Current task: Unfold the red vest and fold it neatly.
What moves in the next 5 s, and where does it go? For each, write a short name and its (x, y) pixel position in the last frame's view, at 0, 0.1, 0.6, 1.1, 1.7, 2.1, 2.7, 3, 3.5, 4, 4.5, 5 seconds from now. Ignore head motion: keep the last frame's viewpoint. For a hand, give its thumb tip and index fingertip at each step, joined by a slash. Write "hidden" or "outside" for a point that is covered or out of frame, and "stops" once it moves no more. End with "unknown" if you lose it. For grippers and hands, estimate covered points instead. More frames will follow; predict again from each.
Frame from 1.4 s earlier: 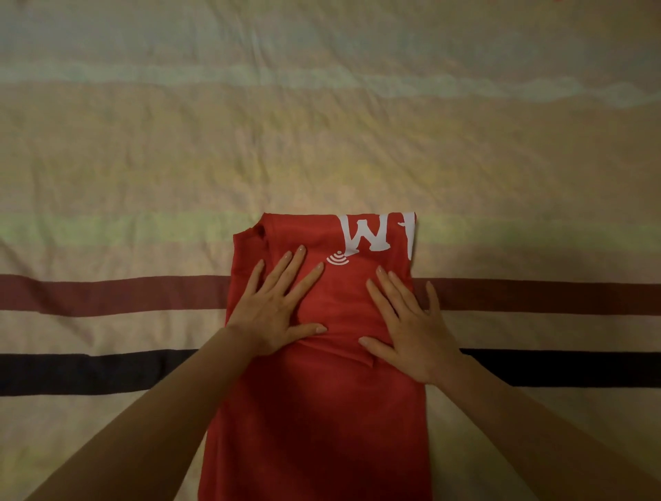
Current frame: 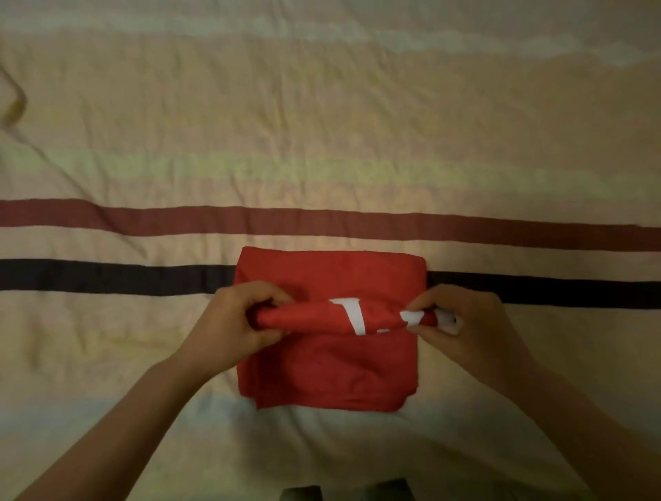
red vest with white lettering: (330, 325) (327, 335) (329, 340) (330, 341) (332, 340) (332, 344) outside outside outside outside outside outside
left hand: (284, 334)/(297, 313) (276, 371)/(295, 346) (296, 406)/(308, 369) (330, 375)/(319, 301) (304, 371)/(284, 301) (297, 369)/(290, 313) (510, 279)/(560, 215) outside outside outside outside outside
right hand: (403, 327)/(404, 313) (400, 364)/(397, 357) (390, 405)/(387, 395) (332, 379)/(347, 308) (371, 377)/(383, 321) (370, 361)/(375, 310) outside outside outside outside outside outside

